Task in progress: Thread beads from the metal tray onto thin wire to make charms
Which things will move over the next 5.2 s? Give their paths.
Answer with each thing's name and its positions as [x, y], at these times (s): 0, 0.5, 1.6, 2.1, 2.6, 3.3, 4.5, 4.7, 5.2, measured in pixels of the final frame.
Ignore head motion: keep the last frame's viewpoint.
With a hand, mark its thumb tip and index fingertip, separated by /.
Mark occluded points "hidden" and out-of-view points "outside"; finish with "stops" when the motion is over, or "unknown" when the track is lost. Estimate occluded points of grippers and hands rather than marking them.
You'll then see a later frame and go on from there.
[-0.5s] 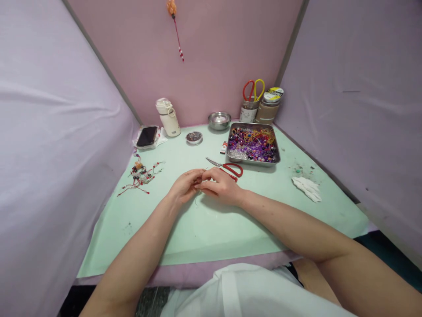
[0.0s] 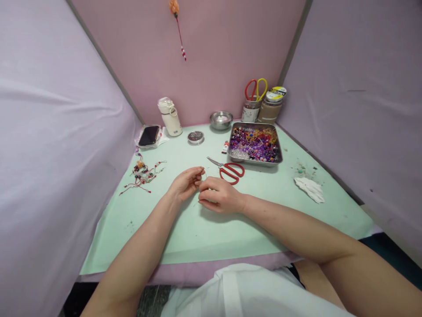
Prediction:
thin wire with small beads: [201, 180] [207, 175] [210, 176] [214, 176] [209, 175] [206, 177] [208, 173] stops
left hand: [204, 169]/[204, 170] [206, 170]/[206, 168] [209, 173]/[211, 173] [213, 177]/[215, 176] [209, 172]/[210, 172] [210, 172]/[211, 174] [207, 170]/[207, 170] stops
right hand: [201, 199]/[201, 203] [210, 177]/[214, 183] [209, 171]/[213, 177] [216, 164]/[216, 166] [214, 174]/[210, 174] [209, 179]/[205, 181] [210, 177]/[212, 181] stops

